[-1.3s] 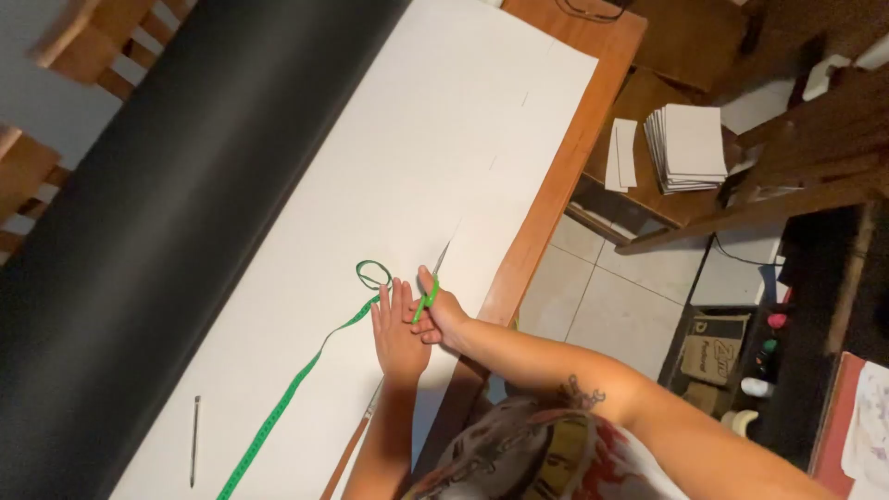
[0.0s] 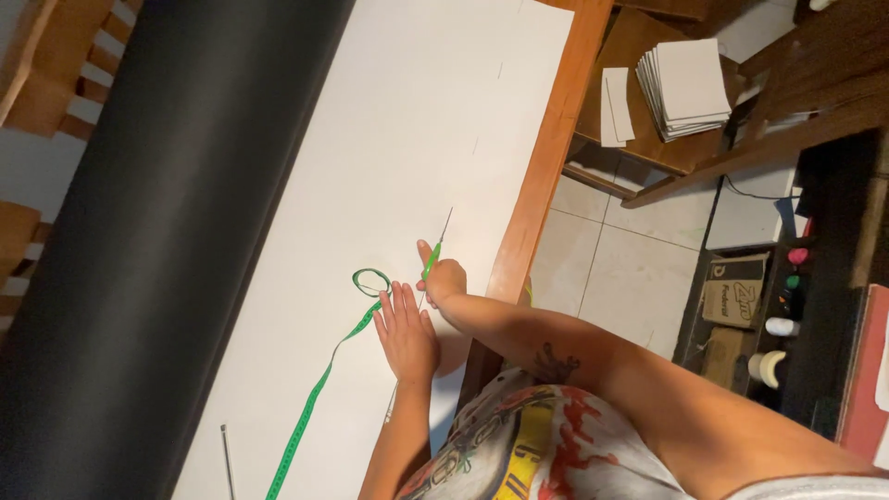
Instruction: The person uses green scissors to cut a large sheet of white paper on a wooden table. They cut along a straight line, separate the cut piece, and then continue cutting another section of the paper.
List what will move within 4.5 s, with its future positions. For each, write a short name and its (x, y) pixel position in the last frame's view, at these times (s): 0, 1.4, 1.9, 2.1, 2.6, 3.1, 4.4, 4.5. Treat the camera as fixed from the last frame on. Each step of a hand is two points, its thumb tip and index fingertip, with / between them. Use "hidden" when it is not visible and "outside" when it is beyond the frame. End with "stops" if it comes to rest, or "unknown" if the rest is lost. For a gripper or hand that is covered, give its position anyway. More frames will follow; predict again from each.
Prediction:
green-handled scissors: (438, 249) (443, 231) (445, 220) (445, 220) (448, 214) (452, 203) (459, 184) (459, 186)
right hand: (420, 243)/(422, 281) (427, 226)/(428, 262) (429, 216)/(430, 251) (429, 216)/(432, 250) (433, 208)/(436, 243) (436, 198)/(437, 233) (446, 175)/(445, 220) (445, 178)/(446, 221)

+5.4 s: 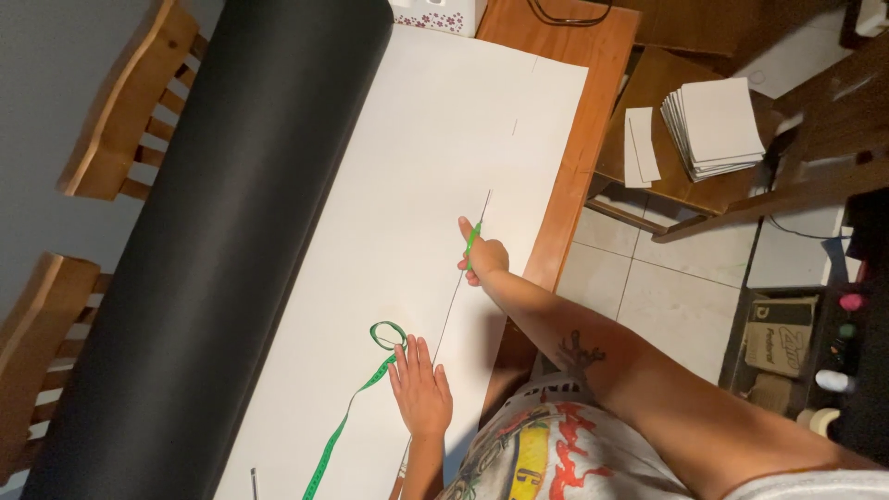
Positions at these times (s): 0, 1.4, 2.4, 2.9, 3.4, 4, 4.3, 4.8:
green-handled scissors: (478, 229) (485, 212) (488, 203) (490, 197) (492, 189) (496, 181) (498, 171) (497, 171)
right hand: (463, 217)/(465, 259) (469, 202)/(474, 243) (473, 193)/(478, 231) (477, 188)/(482, 225) (479, 180)/(481, 218) (481, 172)/(486, 210) (482, 162)/(485, 201) (482, 161)/(485, 201)

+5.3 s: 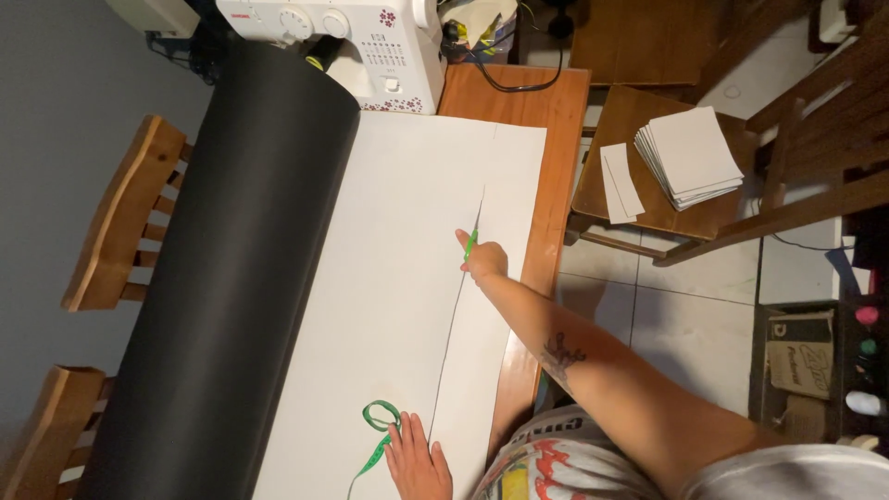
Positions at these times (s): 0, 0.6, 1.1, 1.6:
green-handled scissors: (474, 236) (476, 228) (476, 221) (478, 207)
right hand: (458, 228)/(467, 264) (461, 221)/(470, 257) (462, 212)/(469, 246) (464, 201)/(470, 238)

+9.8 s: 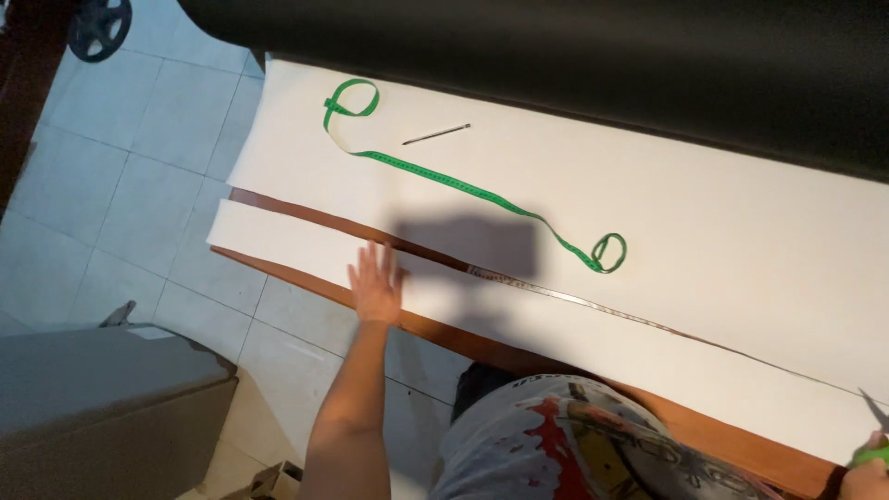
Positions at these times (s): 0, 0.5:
green-handled scissors: (875, 410) (823, 387)
left hand: (401, 270)/(387, 242) (387, 196)/(388, 169)

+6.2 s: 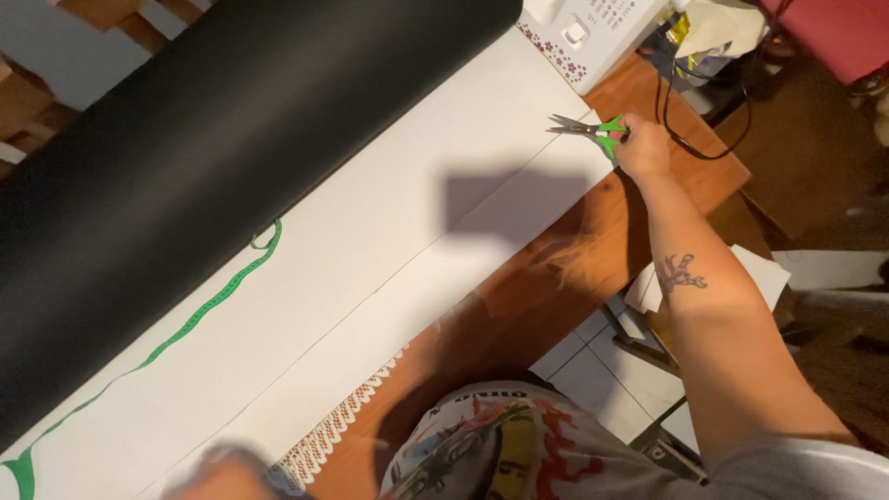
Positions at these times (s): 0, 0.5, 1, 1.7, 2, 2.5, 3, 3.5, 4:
green-handled scissors: (592, 131) (564, 154) (557, 157) (553, 142) (385, 310) (232, 432) (242, 427) (232, 481) outside
long white paper strip: (364, 337) (358, 342) (352, 338) (315, 381) (271, 425) (237, 454) (175, 492) outside outside
left hand: (242, 431)/(173, 455) (423, 338)/(405, 285) (423, 332)/(408, 289) (319, 406)/(287, 382) (293, 446)/(255, 430) outside outside outside outside
right hand: (620, 145)/(613, 131) (570, 151)/(580, 141) (569, 171)/(570, 142) (554, 147)/(569, 130) (387, 312)/(379, 295) (250, 439)/(239, 423) (263, 441)/(247, 413) (214, 483)/(234, 475) outside

